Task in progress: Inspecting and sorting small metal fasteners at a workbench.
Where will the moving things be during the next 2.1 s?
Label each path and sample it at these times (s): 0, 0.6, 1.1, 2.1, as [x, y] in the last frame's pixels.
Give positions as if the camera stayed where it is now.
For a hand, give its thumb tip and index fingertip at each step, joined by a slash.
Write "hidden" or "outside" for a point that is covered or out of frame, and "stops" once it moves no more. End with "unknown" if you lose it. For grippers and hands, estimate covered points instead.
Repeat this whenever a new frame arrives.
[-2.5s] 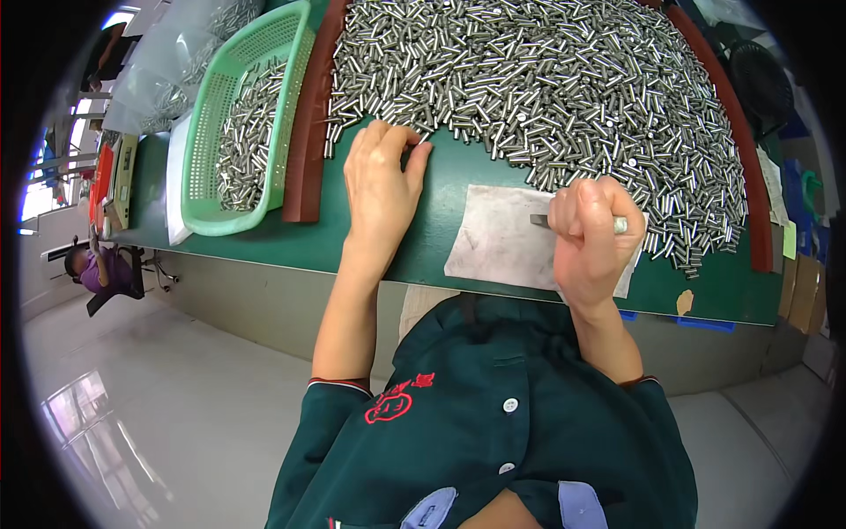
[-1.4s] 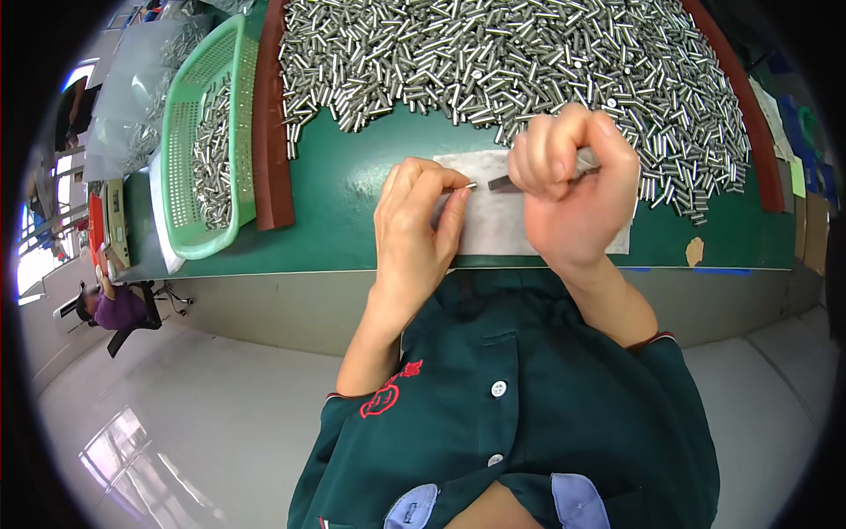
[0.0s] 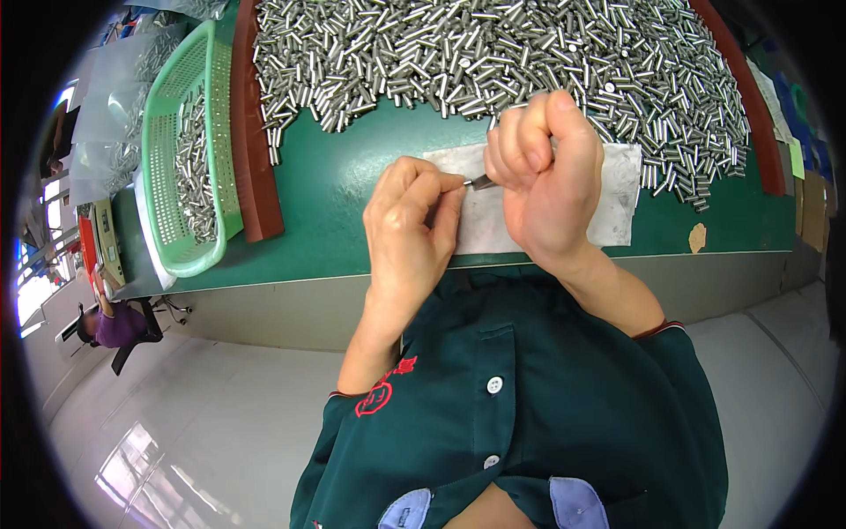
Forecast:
small steel pin: [467, 184] [402, 156] hidden hidden
left hand: [451, 193]/[448, 189] [386, 158]/[412, 139] [382, 123]/[363, 123] [357, 132]/[376, 122]

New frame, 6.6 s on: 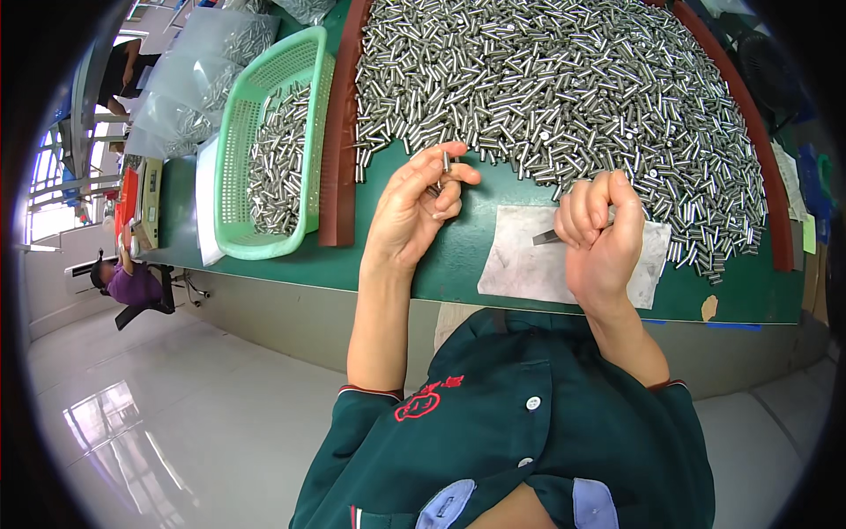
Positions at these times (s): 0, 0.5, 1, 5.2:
handful of steel pins: [436, 186] [431, 166] [427, 173] hidden
left hand: [431, 156]/[458, 152] [451, 165]/[436, 163] [444, 166]/[450, 160] [431, 165]/[414, 173]

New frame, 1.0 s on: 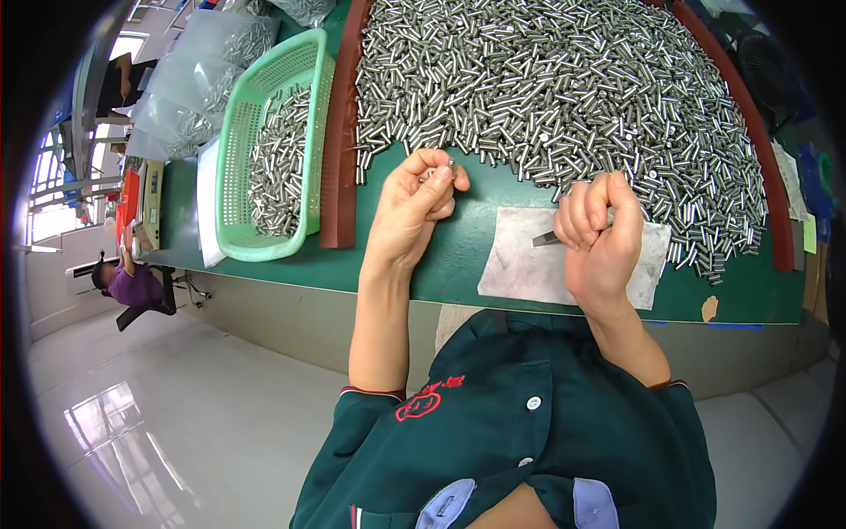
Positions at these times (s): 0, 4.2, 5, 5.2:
small steel pin: hidden [431, 160] [444, 171] [448, 173]
left hand: [443, 168]/[450, 161] [431, 167]/[414, 174] [436, 175]/[441, 167] [442, 177]/[446, 170]

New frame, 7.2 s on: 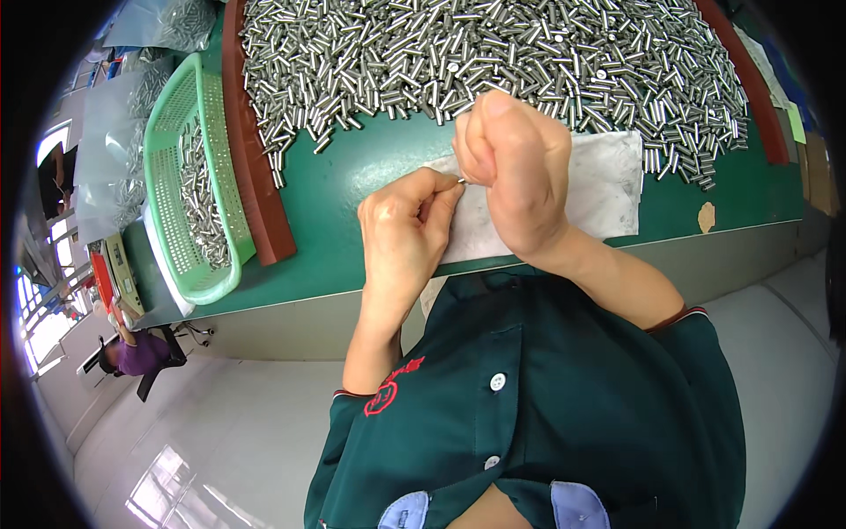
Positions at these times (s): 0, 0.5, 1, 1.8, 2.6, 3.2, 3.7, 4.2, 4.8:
small steel pin: [460, 181] [395, 166] [392, 159] hidden hidden hidden hidden hidden hidden
small steel pin: hidden hidden hidden [321, 141] [392, 158] [400, 162] [470, 180] stops
handful of steel pins: hidden [374, 179] [395, 178] hidden [362, 176] [367, 176] [425, 196] hidden hidden
left hand: [447, 191]/[441, 192] [391, 172]/[400, 164] [379, 160]/[397, 143] [314, 151]/[309, 157] [380, 166]/[387, 152] [387, 169]/[392, 155] [456, 180]/[454, 174] [466, 193]/[458, 192] [463, 195]/[454, 197]
right hand: [498, 93]/[495, 161] [585, 85]/[573, 148] [572, 82]/[564, 146] [565, 80]/[561, 142] unknown

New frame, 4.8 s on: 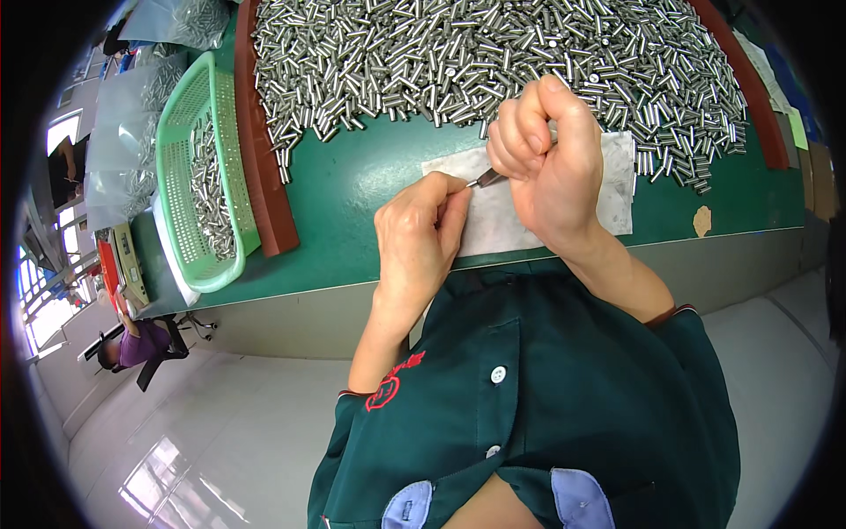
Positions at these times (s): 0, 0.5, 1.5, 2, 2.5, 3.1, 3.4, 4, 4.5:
flat metal scraper blade: [489, 177] [476, 182] [477, 187] [480, 183] stops
small steel pin: [471, 184] [473, 184] [409, 166] hidden hidden hidden hidden hidden hidden
small steel pin: hidden hidden hidden hidden hidden [397, 150] [396, 149] [357, 154] hidden
handful of steel pins: hidden hidden [393, 205] [355, 182] [322, 164] [371, 173] [370, 175] [359, 184] hidden
left hand: [459, 195]/[450, 196] [460, 197]/[452, 199] [397, 169]/[413, 146] [350, 152]/[360, 176] [335, 135]/[336, 139] [401, 160]/[401, 145] [395, 158]/[405, 138] [344, 154]/[368, 136] [227, 164]/[198, 163]
right hand: [538, 89]/[545, 149] [523, 102]/[518, 170] [512, 96]/[513, 162] [516, 100]/[520, 164] unknown

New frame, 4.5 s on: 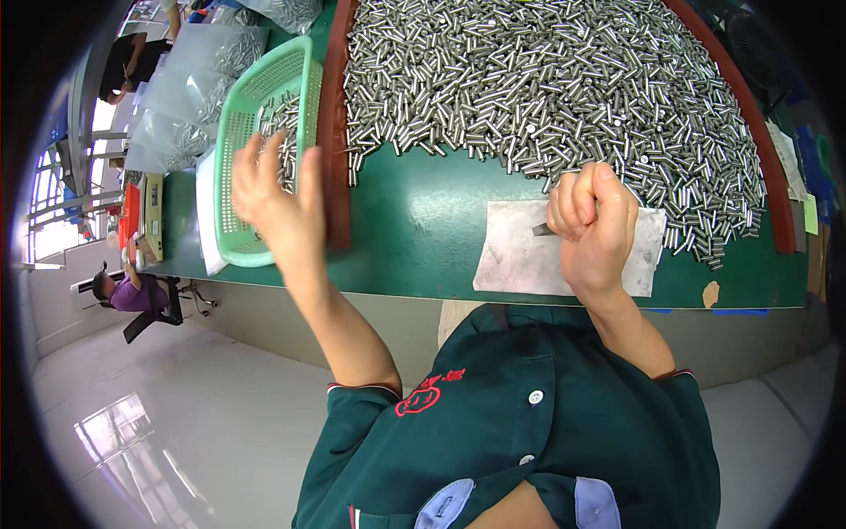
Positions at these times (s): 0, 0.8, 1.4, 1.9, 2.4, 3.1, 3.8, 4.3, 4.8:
small steel pin: hidden [438, 157] [454, 184] [448, 179] [489, 211] [495, 217] hidden hidden hidden
left hand: [309, 151]/[280, 139] [438, 175]/[433, 151] [444, 186]/[441, 170] [437, 182]/[445, 170] [490, 218]/[487, 206] [493, 223]/[491, 211] [438, 171]/[429, 170] [430, 167]/[433, 163] [423, 165]/[441, 151]

